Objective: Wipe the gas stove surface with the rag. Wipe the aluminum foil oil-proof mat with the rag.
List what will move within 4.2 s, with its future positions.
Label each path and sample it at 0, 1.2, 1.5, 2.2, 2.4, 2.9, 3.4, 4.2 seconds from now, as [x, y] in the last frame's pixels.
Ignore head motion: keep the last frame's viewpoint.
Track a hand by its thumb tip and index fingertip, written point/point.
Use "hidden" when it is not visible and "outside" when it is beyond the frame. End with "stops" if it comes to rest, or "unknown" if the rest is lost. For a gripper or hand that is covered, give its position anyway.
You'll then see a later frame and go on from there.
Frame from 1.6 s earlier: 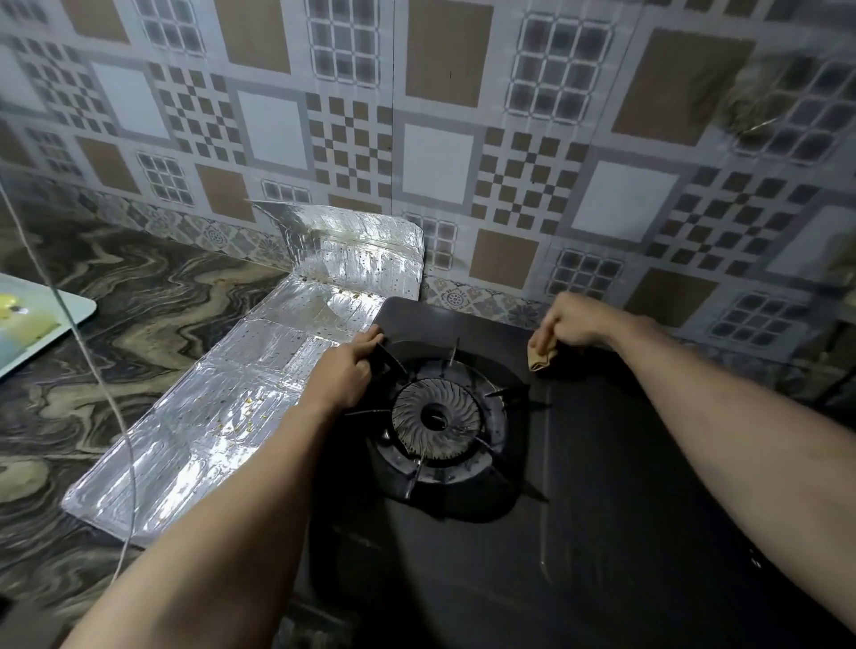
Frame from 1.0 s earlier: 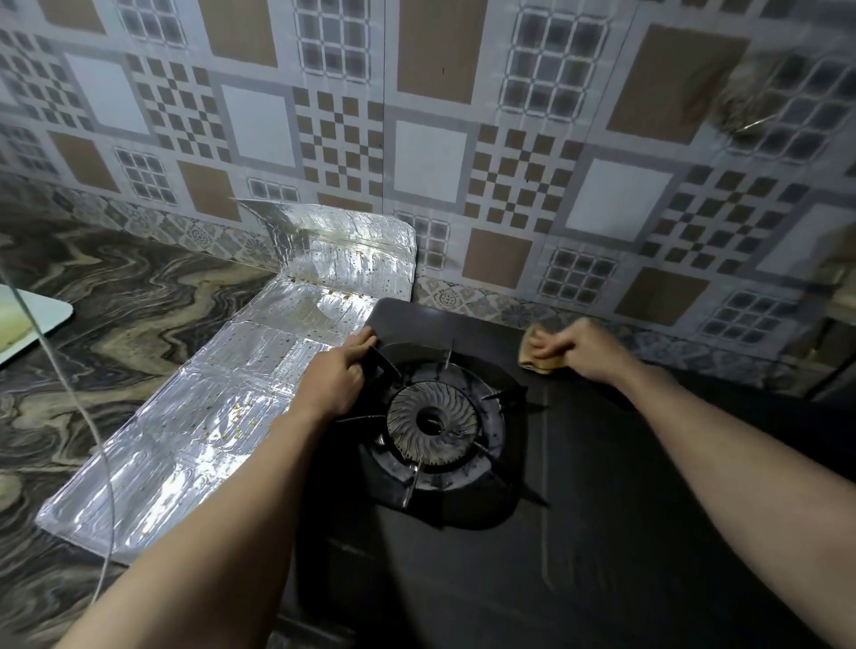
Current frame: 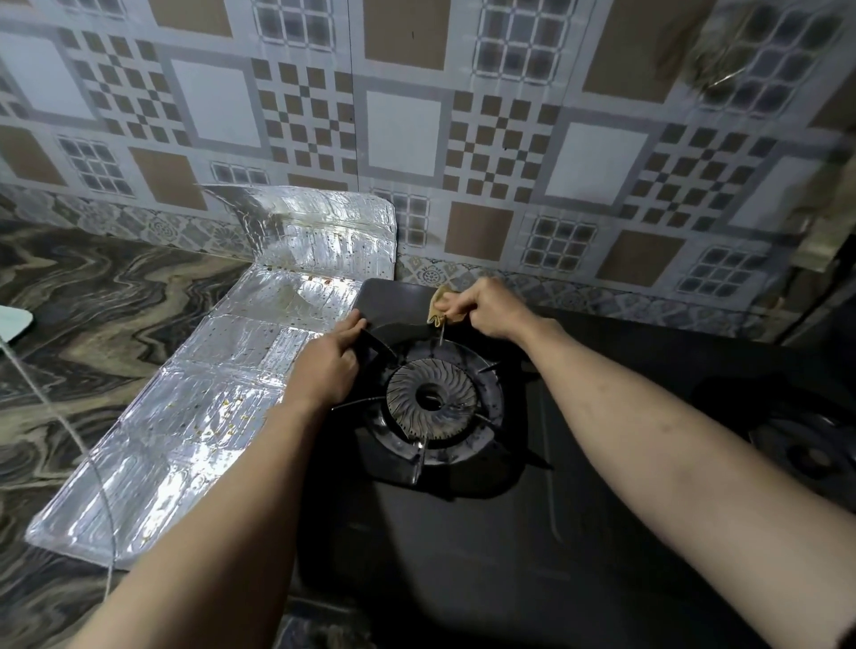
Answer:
yellow-brown rag: [440, 306] [466, 539] [282, 339] [246, 648] outside [209, 421] [270, 398] [259, 440]
aluminum foil mat: [234, 355] [234, 355] [234, 355] [234, 355] [234, 355] [234, 355] [235, 370] [225, 375]
left hand: [350, 352]/[367, 320] [289, 447]/[318, 427] [287, 450]/[319, 454] [200, 510]/[270, 539] [144, 556]/[204, 551] [139, 463]/[129, 448] [168, 518]/[145, 438] [164, 521]/[160, 438]
right hand: [465, 322]/[447, 316] [505, 543]/[456, 559] [295, 343]/[297, 340] outside/[261, 627] outside [194, 418]/[220, 394] [277, 406]/[274, 407] [268, 448]/[265, 424]

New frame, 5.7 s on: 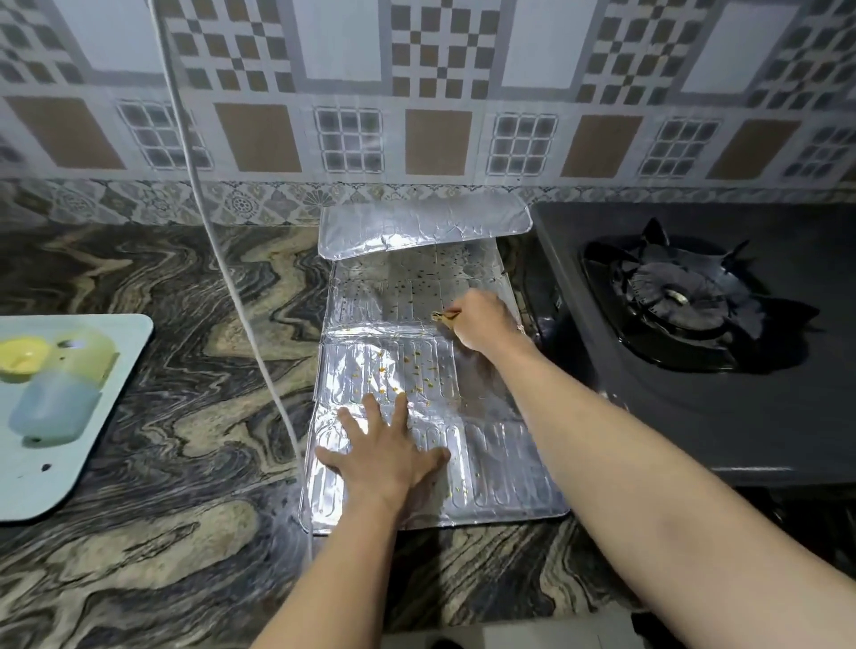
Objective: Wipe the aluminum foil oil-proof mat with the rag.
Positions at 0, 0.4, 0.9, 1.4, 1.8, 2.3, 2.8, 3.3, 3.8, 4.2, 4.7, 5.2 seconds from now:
yellow-brown rag: [445, 318] [434, 391] [474, 495] [492, 384] [409, 328] [413, 369] [416, 350] [425, 367] [445, 470] [450, 458] [389, 342] [395, 430]
aluminum foil mat: [421, 335] [421, 336] [428, 341] [428, 345] [430, 347] [432, 362] [431, 348] stops
left hand: [446, 442]/[398, 388] [444, 442]/[396, 387] [446, 448]/[399, 391] [447, 440]/[401, 390] [376, 441]/[348, 396] [376, 464]/[360, 404] [407, 417]/[387, 353] [406, 425]/[386, 354] [404, 428]/[384, 354] [404, 425]/[383, 351] [374, 451]/[363, 370] [373, 455]/[363, 369]
right hand: [458, 318]/[451, 329] [454, 396]/[437, 406] [476, 505]/[463, 500] [500, 381]/[479, 362] [408, 327]/[406, 326] [433, 370]/[408, 357] [423, 357]/[410, 330] [426, 379]/[410, 345] [455, 485]/[428, 435] [461, 463]/[425, 460] [406, 345]/[391, 356] [409, 429]/[394, 426]

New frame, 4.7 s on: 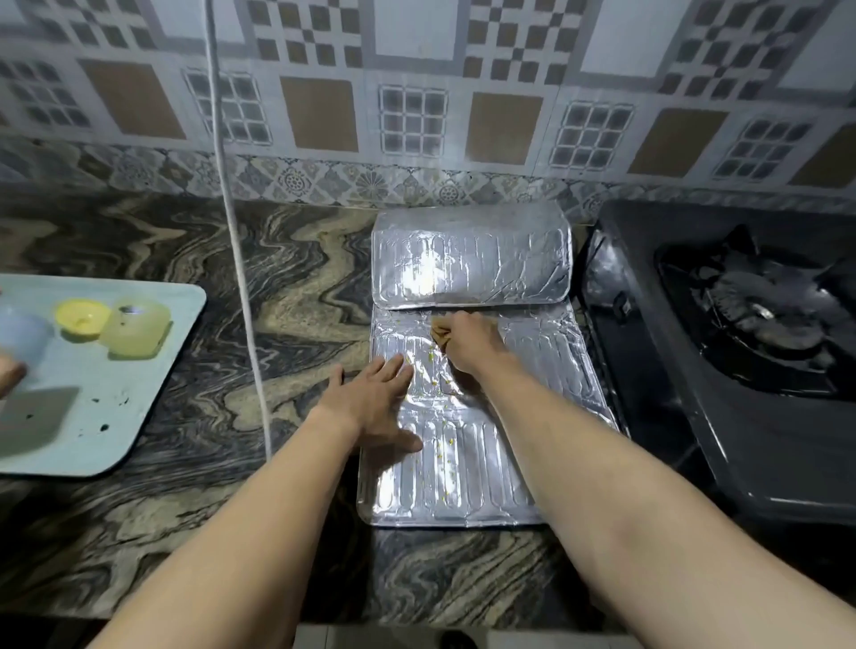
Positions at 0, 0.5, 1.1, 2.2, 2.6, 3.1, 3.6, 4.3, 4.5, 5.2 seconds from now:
yellow-brown rag: [441, 332] [446, 424] [454, 543] [412, 468] [419, 546] [427, 375] [416, 350] [392, 346] [384, 374] [370, 414]
aluminum foil mat: [479, 344] [481, 346] [480, 348] [475, 349] [478, 351] [480, 383] [477, 372] [478, 370] [482, 375] [482, 378]
left hand: [421, 442]/[412, 359] [421, 446]/[412, 358] [420, 444]/[412, 356] [395, 438]/[382, 358] [397, 439]/[383, 358] [380, 469]/[380, 383] [387, 469]/[376, 382] [364, 374]/[370, 342] [361, 374]/[373, 345] [369, 369]/[376, 348]
right hand: [459, 337]/[442, 347] [461, 424]/[444, 419] [477, 544]/[438, 519] [418, 467]/[405, 465] [424, 550]/[400, 534] [425, 357]/[411, 327] [420, 356]/[417, 338] [384, 355]/[379, 331] [378, 384]/[370, 360] [380, 416]/[372, 390]

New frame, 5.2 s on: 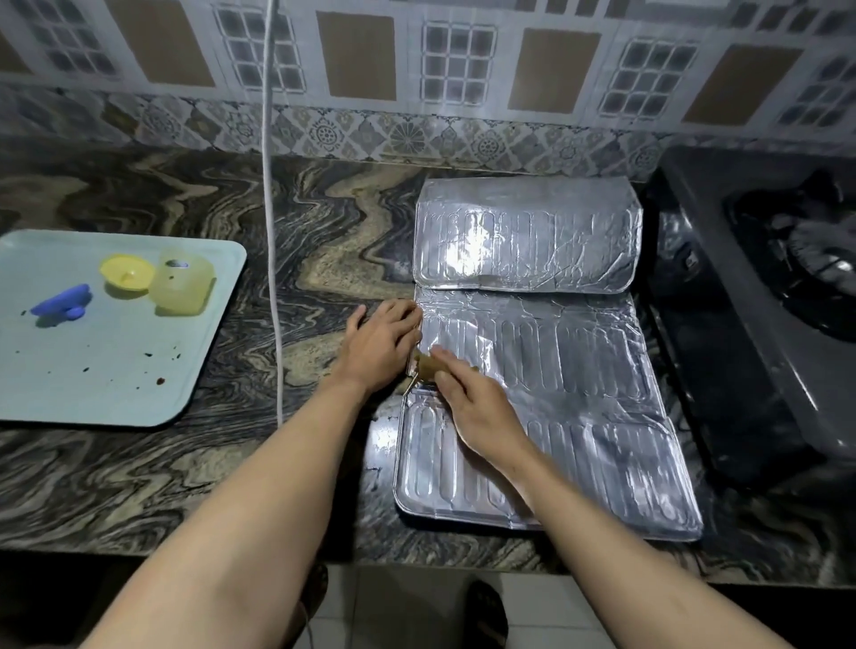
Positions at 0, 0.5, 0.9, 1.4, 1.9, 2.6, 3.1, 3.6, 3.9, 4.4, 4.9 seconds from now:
yellow-brown rag: [425, 369] [421, 374] [417, 398] [407, 392] [414, 500] [553, 417] [574, 288] [547, 187] [575, 206] [602, 255] [576, 241]
aluminum foil mat: [532, 336] [534, 338] [532, 341] [532, 339] [533, 340] [514, 464] [529, 421] [528, 340] [512, 329] [503, 319] [494, 319]
left hand: [417, 327]/[422, 307] [417, 326]/[422, 304] [417, 327]/[422, 307] [417, 326]/[422, 307] [417, 327]/[423, 309] [392, 439]/[401, 419] [461, 432]/[459, 374] [477, 407]/[440, 328] [476, 385]/[435, 322] [484, 358]/[440, 318] [545, 328]/[506, 271]
right hand: [437, 371]/[426, 347] [429, 382]/[417, 358] [421, 415]/[393, 394] [423, 400]/[400, 381] [408, 523]/[381, 490] [573, 429]/[554, 429] [579, 297]/[573, 310] [558, 188]/[541, 194] [577, 191]/[561, 194] [597, 249]/[592, 237] [582, 231]/[568, 230]

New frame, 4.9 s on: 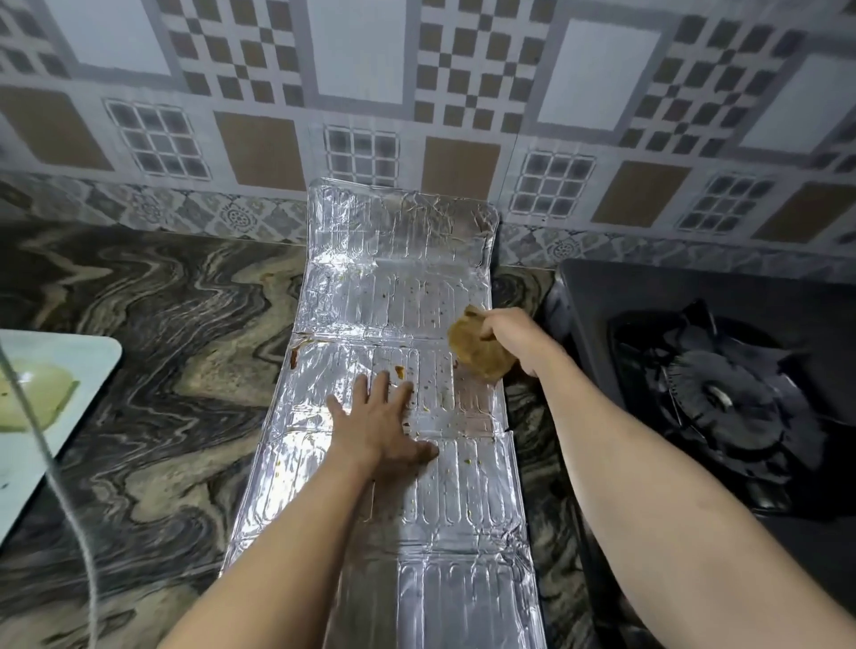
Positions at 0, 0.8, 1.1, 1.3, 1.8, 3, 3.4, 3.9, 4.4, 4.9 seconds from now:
yellow-brown rag: [479, 345] [451, 367] [460, 429] [465, 486] [467, 430] [424, 357] [425, 351] [434, 419] [445, 557] [417, 318]
left hand: [440, 444]/[407, 374] [441, 446]/[409, 364] [439, 450]/[409, 364] [438, 457]/[409, 367] [440, 451]/[408, 364] [416, 400]/[382, 365] [408, 387]/[386, 345] [400, 387]/[388, 345] [404, 386]/[388, 348] [388, 388]/[375, 341]
right hand: [483, 336]/[473, 332] [473, 380]/[446, 364] [472, 439]/[451, 423] [470, 496]/[454, 475] [489, 436]/[457, 425] [443, 377]/[422, 346] [438, 364]/[420, 342] [454, 430]/[426, 415] [448, 579]/[423, 563] [434, 328]/[407, 324]

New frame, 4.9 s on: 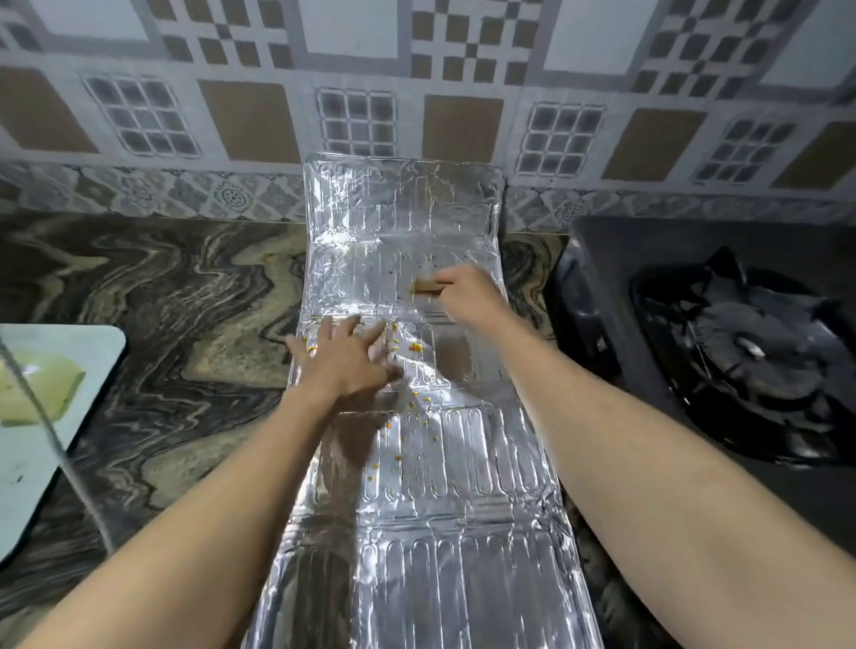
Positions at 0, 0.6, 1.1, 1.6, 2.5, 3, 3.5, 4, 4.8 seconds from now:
yellow-brown rag: [427, 286] [410, 336] [410, 340] [422, 447] [425, 345] [415, 343] [389, 319] [392, 341] [391, 442]
left hand: [401, 361]/[384, 314] [395, 425]/[385, 341] [397, 427]/[390, 336] [399, 428]/[389, 339] [399, 428]/[391, 336] [398, 425]/[387, 332] [393, 423]/[365, 334] [390, 422]/[369, 333] [368, 398]/[369, 333]
right hand: [446, 296]/[417, 294] [405, 360]/[400, 332] [435, 347]/[410, 333] [446, 460]/[417, 442] [425, 324]/[409, 312] [411, 363]/[409, 321] [396, 323]/[385, 324] [413, 344]/[389, 337] [415, 453]/[385, 439]

